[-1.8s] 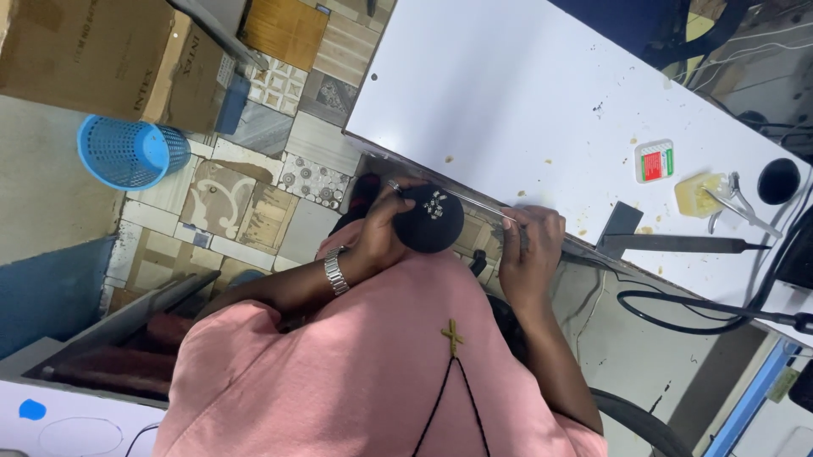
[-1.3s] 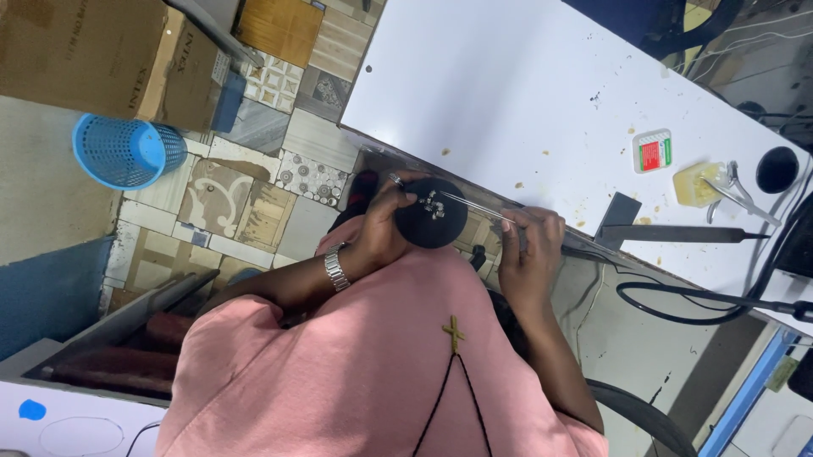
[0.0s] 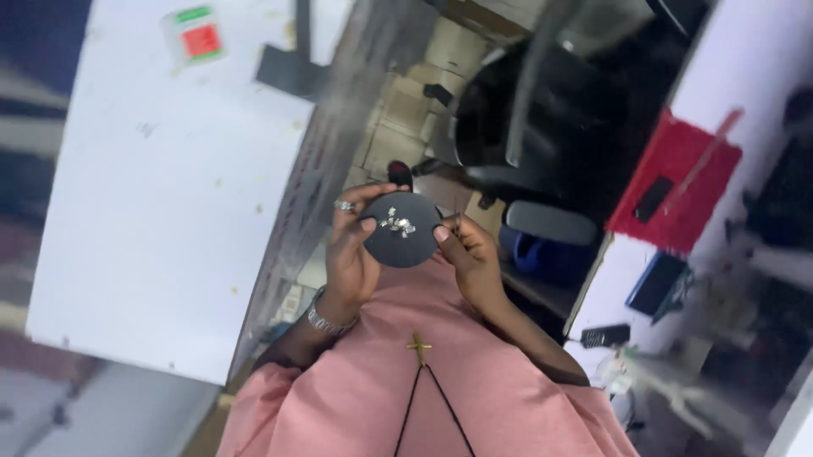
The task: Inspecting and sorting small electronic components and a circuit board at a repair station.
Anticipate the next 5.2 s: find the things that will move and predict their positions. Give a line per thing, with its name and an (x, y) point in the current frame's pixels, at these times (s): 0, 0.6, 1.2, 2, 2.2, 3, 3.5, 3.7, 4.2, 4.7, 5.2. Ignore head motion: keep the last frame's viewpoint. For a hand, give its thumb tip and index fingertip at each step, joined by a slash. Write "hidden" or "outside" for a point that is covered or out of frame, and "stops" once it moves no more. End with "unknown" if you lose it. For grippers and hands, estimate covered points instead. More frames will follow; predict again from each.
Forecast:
round black lid with tiny metal parts: (401, 228) (618, 253) (678, 205) (672, 218) (672, 218) (672, 218) (672, 218) (672, 218) (672, 218) hidden hidden
metal tweezers: (456, 218) (652, 267) (688, 226) (702, 200) (697, 168) stops
white cardboard box of electronic parts: hidden hidden hidden hidden hidden hidden (699, 267) (660, 209) (380, 156) (206, 212) (185, 214)
flat black phone panel: hidden hidden hidden hidden hidden hidden (740, 282) (719, 225) (406, 168) (57, 260) outside
small clear plastic bag of parts: hidden hidden hidden hidden hidden hidden (703, 269) (662, 215) (373, 155) hidden hidden
left hand: (371, 218)/(376, 191) (534, 227)/(533, 214) (635, 241)/(644, 232) (682, 199)/(678, 201) (677, 169)/(682, 169) (652, 206)/(662, 201) (613, 212)/(621, 207) (622, 196)/(635, 186) (388, 228)/(367, 199) (224, 255)/(160, 206) (25, 275)/(7, 244)
right hand: (436, 230)/(432, 241) (622, 278)/(616, 280) (672, 224)/(664, 228) (709, 324)/(685, 326) (716, 322)/(695, 325) (731, 344)/(723, 349) (667, 291)/(664, 302) (646, 260)/(647, 264) (440, 218)/(434, 212) (282, 212)/(279, 207) (228, 191)/(216, 177)

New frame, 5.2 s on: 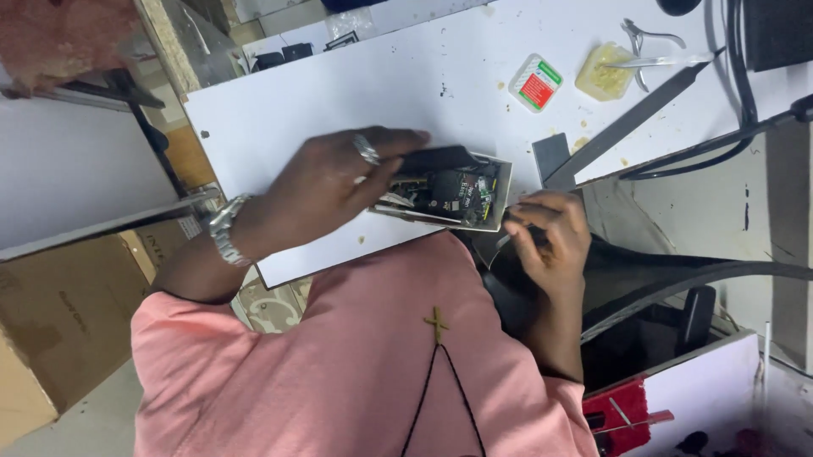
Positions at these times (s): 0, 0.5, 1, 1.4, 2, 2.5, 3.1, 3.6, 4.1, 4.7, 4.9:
flat black phone panel: (434, 159) (306, 167) (297, 158) stops
black phone battery with yellow edge: (452, 194) (452, 194) (452, 194) (452, 185) (461, 179) (451, 197) (397, 156) (401, 141) (389, 136) (356, 82) (340, 65)
left hand: (397, 162)/(423, 142) (307, 164)/(315, 135) (342, 160)/(342, 132) (406, 184)/(407, 179) (426, 175)/(422, 183) (449, 205)/(437, 180) (401, 183)/(382, 175) (395, 138)/(387, 139) (378, 133)/(371, 137) (324, 87)/(308, 101) (301, 64)/(275, 91)
right hand: (507, 221)/(513, 208) (435, 171)/(419, 161) (428, 148)/(431, 142) (456, 195)/(479, 157) (464, 196)/(490, 185) (447, 198)/(465, 186) (472, 185)/(466, 175) (464, 184)/(455, 184) (416, 184)/(421, 183) (387, 216)/(391, 208) (327, 215)/(338, 228)

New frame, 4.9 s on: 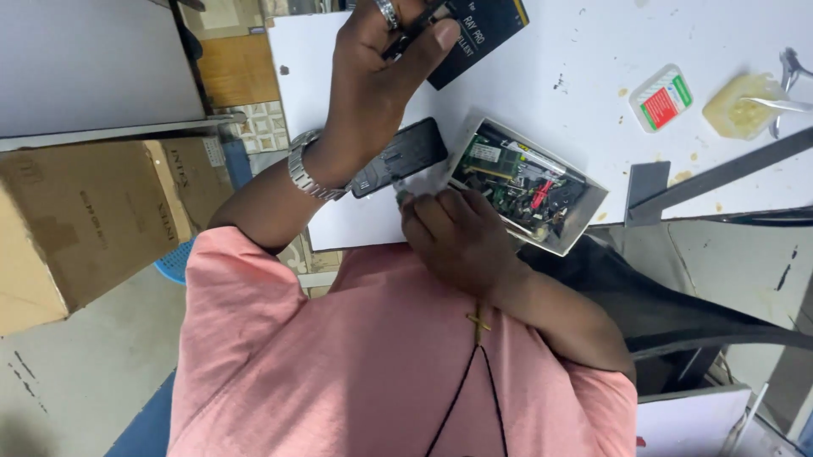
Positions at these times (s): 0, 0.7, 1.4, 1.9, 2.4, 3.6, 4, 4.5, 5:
black phone battery with yellow edge: (475, 36) (399, 150) (424, 153) (417, 140) stops
small bundle of red wire: (541, 194) (541, 194) (544, 190) (547, 185) (571, 191) stops
left hand: (448, 29)/(404, 53) (396, 147)/(379, 141) (439, 177)/(438, 142) (543, 198)/(567, 150) (544, 183)/(524, 194) (528, 186)/(509, 192) (508, 180)/(493, 190) (517, 174)/(504, 187) (501, 179)/(490, 192)
right hand: (406, 199)/(414, 216) (600, 213)/(606, 203) (543, 202)/(549, 202) (575, 179)/(586, 181) (589, 185)/(596, 186) (538, 206)/(551, 205) (556, 195)/(557, 183) (539, 186)/(543, 197) (616, 197)/(639, 193)

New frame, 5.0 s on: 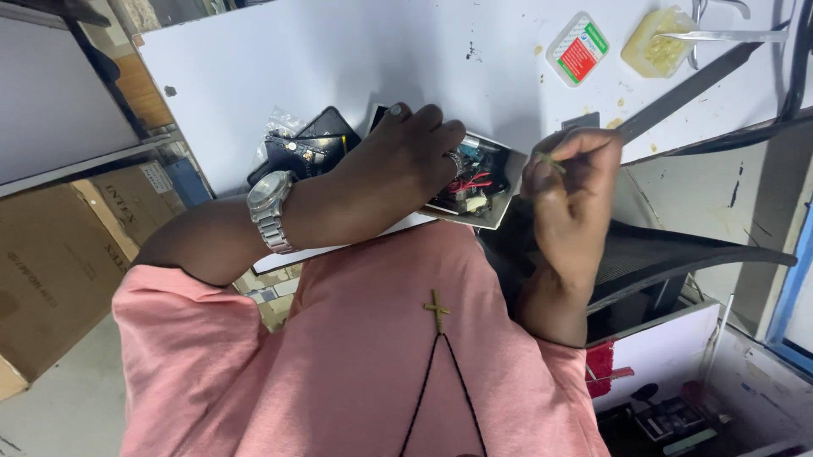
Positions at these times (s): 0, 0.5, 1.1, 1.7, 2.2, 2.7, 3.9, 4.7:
small bundle of red wire: (471, 183) (471, 183) (471, 183) (471, 183) (471, 183) (471, 183) (444, 158) (427, 136)
small green circuit board: (549, 163) (544, 169) (538, 175) (571, 134) (541, 111) (517, 106) stops
small teal circuit board: hidden hidden (491, 162) (528, 115) (497, 109) stops
left hand: (432, 164)/(422, 180) (416, 164)/(411, 179) (467, 162)/(462, 168) (445, 148)/(435, 158) (468, 166)/(437, 183) (471, 168)/(450, 170) (434, 160)/(417, 149) (428, 151)/(406, 134)
right hand: (544, 164)/(563, 158) (468, 148)/(483, 181) (503, 161)/(505, 162) (547, 116)/(551, 123) (549, 123)/(556, 99) (527, 143)/(534, 122) (569, 107)/(566, 113) (466, 170)/(464, 171)

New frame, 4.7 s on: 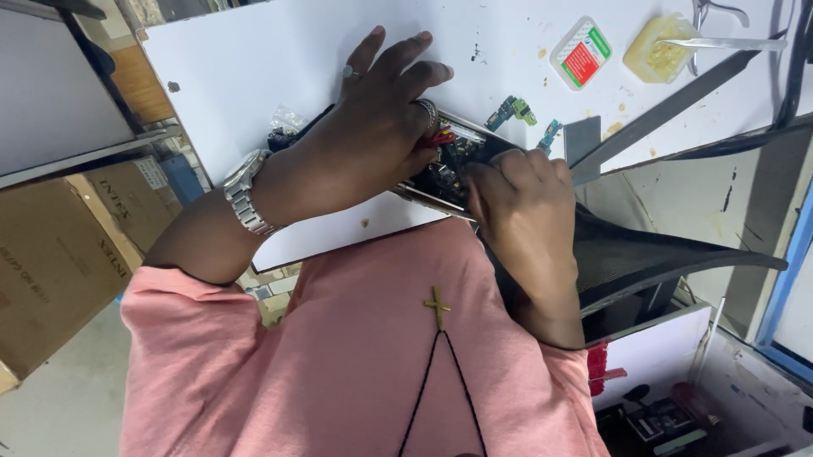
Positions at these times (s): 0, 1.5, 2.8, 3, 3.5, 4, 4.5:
small black flex circuit piece: hidden (580, 108) (553, 98) stops
left hand: (434, 153)/(412, 135) (418, 169)/(418, 137) (426, 151)/(449, 155) (416, 152)/(433, 159) (420, 134)/(440, 134) (410, 119)/(437, 122) (467, 155)/(464, 142)
right hand: (472, 173)/(470, 174) (588, 116)/(594, 112) (473, 162)/(482, 157) (520, 169)/(520, 159) (458, 174)/(463, 159) (479, 158)/(480, 160) (510, 155)/(511, 169)

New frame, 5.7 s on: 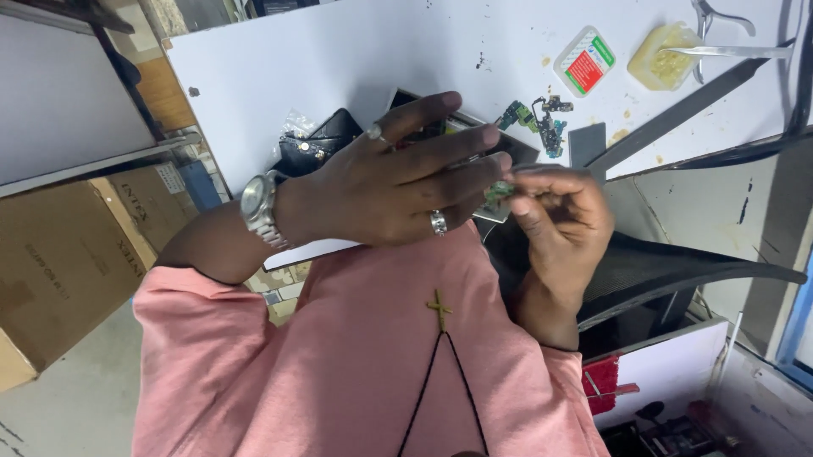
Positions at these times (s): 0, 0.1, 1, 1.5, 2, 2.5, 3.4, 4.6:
left hand: (486, 192)/(502, 168) (458, 184)/(465, 159) (417, 180)/(405, 175) (427, 160)/(429, 162) (448, 144)/(456, 138) (456, 141)/(454, 147) (449, 122)/(446, 120) (466, 138)/(484, 107)
right hand: (514, 199)/(529, 183) (543, 177)/(560, 155) (492, 151)/(497, 159) (479, 158)/(489, 155) (481, 152)/(479, 160) (583, 114)/(586, 127) (474, 163)/(481, 151) (539, 148)/(533, 144)

